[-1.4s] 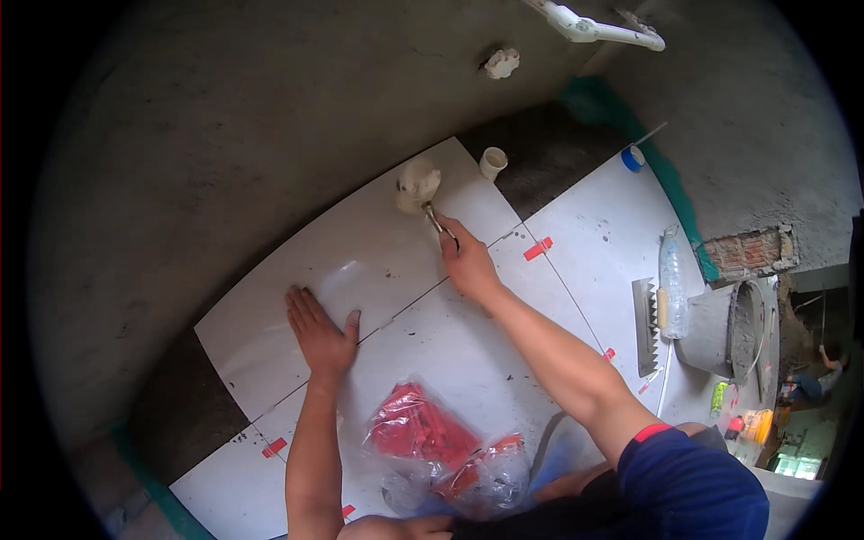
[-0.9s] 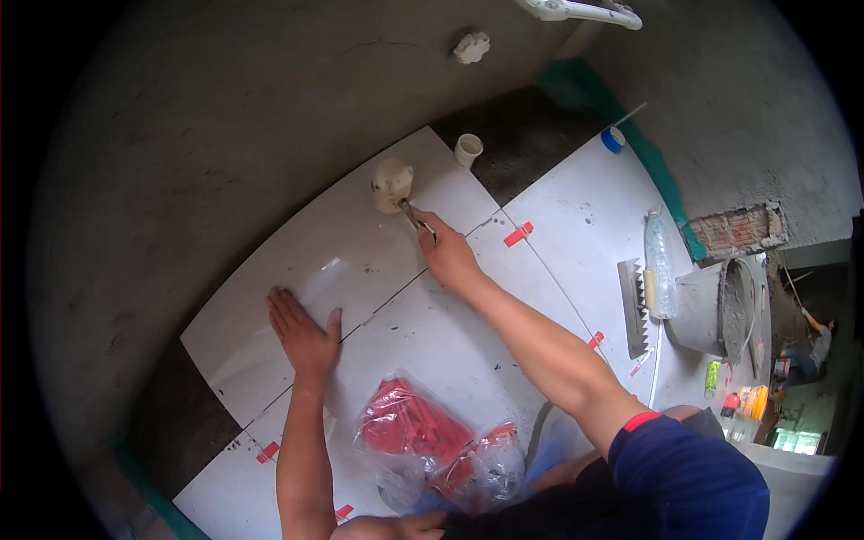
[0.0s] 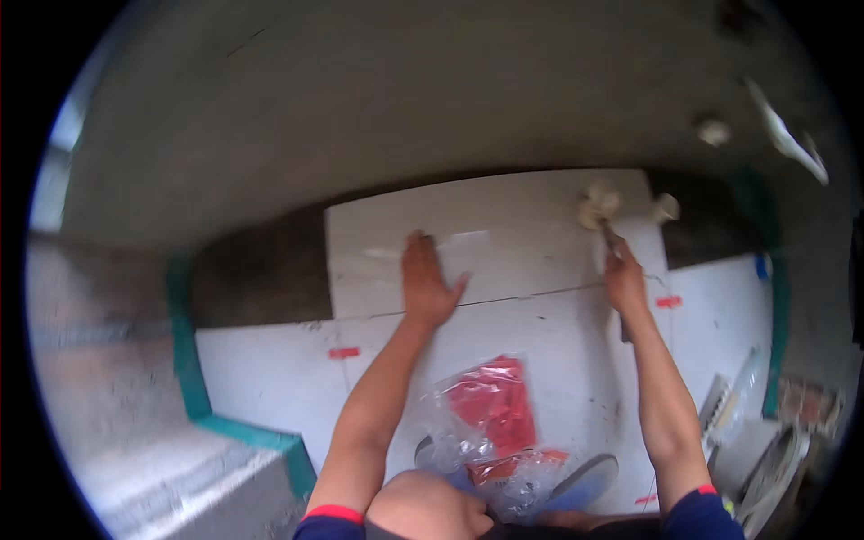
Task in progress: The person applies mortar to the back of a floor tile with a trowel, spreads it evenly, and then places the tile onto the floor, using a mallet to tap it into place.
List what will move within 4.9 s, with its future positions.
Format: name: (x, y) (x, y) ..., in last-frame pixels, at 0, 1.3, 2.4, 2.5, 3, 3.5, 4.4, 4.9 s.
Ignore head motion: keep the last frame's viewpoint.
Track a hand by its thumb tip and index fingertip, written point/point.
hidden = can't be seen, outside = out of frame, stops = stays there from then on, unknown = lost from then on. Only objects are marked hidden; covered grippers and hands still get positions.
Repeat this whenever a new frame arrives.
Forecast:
white rubber mallet: (603, 220) (398, 248) (362, 278) (363, 272) (371, 268) (427, 239) (556, 243) (599, 238)
left hand: (465, 275)/(427, 238) (454, 304)/(409, 274) (447, 310)/(423, 279) (450, 310)/(427, 279) (450, 309)/(424, 278) (453, 309)/(412, 278) (485, 294)/(450, 251) unknown
right hand: (608, 256)/(608, 235) (432, 274)/(419, 253) (396, 302)/(383, 284) (395, 300)/(381, 281) (403, 292)/(391, 273) (452, 275)/(446, 251) (566, 286)/(566, 263) (602, 279)/(604, 258)

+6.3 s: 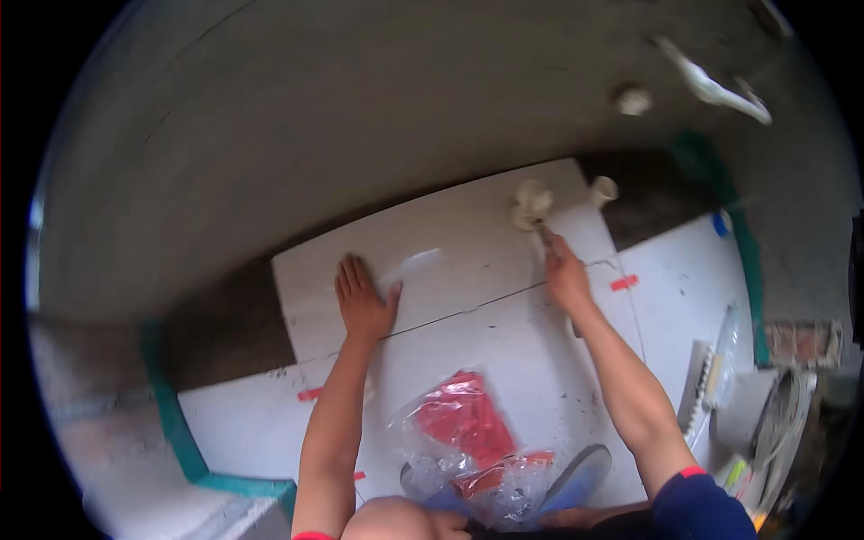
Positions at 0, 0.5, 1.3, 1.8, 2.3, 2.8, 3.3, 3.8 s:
white rubber mallet: (537, 217) (412, 256) (367, 287) (354, 308) (359, 316) (387, 308) (470, 276) (505, 268)
left hand: (404, 289)/(361, 260) (384, 288)/(342, 266) (395, 345)/(351, 329) (397, 362)/(354, 345) (400, 363)/(357, 346) (395, 345)/(354, 327) (411, 327)/(369, 296) (433, 278)/(413, 235)
right hand: (549, 253)/(546, 230) (440, 287)/(429, 264) (401, 319)/(387, 298) (389, 335)/(374, 315) (395, 340)/(377, 320) (420, 334)/(408, 313) (475, 315)/(474, 298) (514, 307)/(513, 287)

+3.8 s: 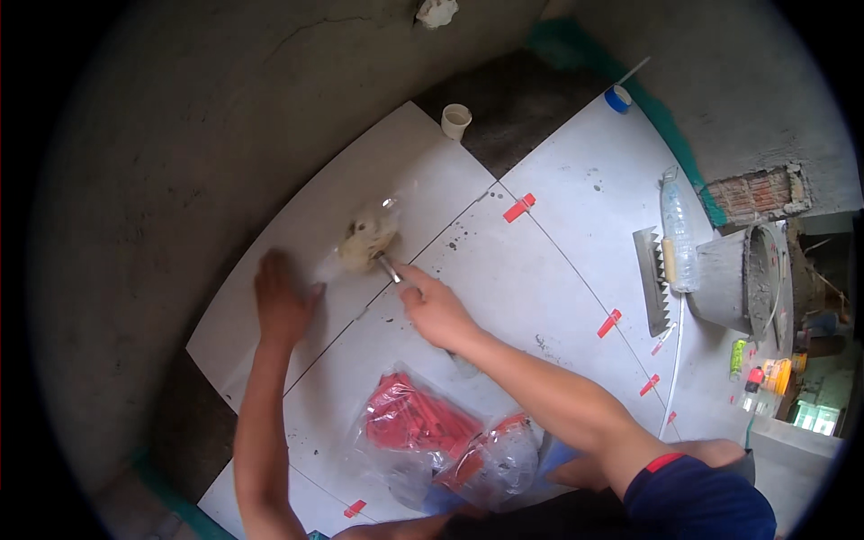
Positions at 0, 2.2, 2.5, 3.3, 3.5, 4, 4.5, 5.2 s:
white rubber mallet: (377, 251) (393, 171) (361, 174) (352, 226) (368, 213) (403, 211) (332, 286) (293, 331)
left hand: (322, 291)/(284, 258) (404, 258)/(359, 199) (333, 259)/(287, 230) (360, 284)/(305, 244) (373, 297)/(313, 249) (356, 300)/(302, 260) (325, 345)/(277, 325) (352, 385)/(304, 377)
right hand: (403, 289)/(397, 266) (422, 210)/(410, 191) (396, 214)/(385, 193) (390, 255)/(378, 232) (403, 258)/(393, 234) (434, 252)/(426, 229) (375, 309)/(358, 289) (336, 351)/(317, 333)

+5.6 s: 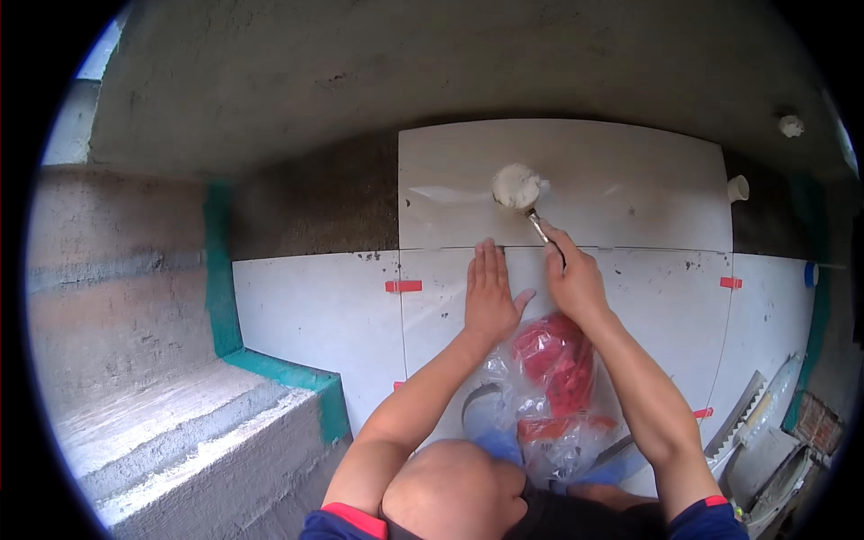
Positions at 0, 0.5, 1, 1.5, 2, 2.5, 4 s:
white rubber mallet: (527, 205) (592, 168) (660, 177) (681, 172) (682, 171) (701, 172) (670, 207)
left hand: (531, 292)/(497, 250) (543, 213)/(521, 161) unknown
right hand: (551, 249)/(544, 225) (610, 224)/(609, 202) (664, 223)/(665, 201) (681, 219)/(680, 197) (682, 208)/(684, 193) (700, 207)/(700, 195) (678, 243)/(682, 225)

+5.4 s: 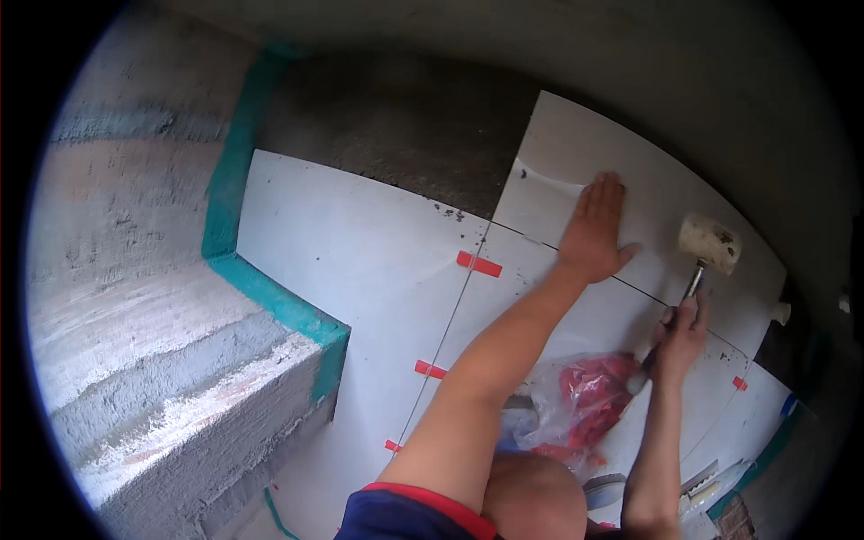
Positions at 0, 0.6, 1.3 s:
white rubber mallet: (703, 259) (706, 283) (744, 301)
left hand: (641, 245)/(624, 186) (617, 227)/(615, 172) (673, 215)/(675, 166)
right hand: (685, 301)/(690, 292) (695, 326)/(703, 303) (733, 340)/(736, 324)

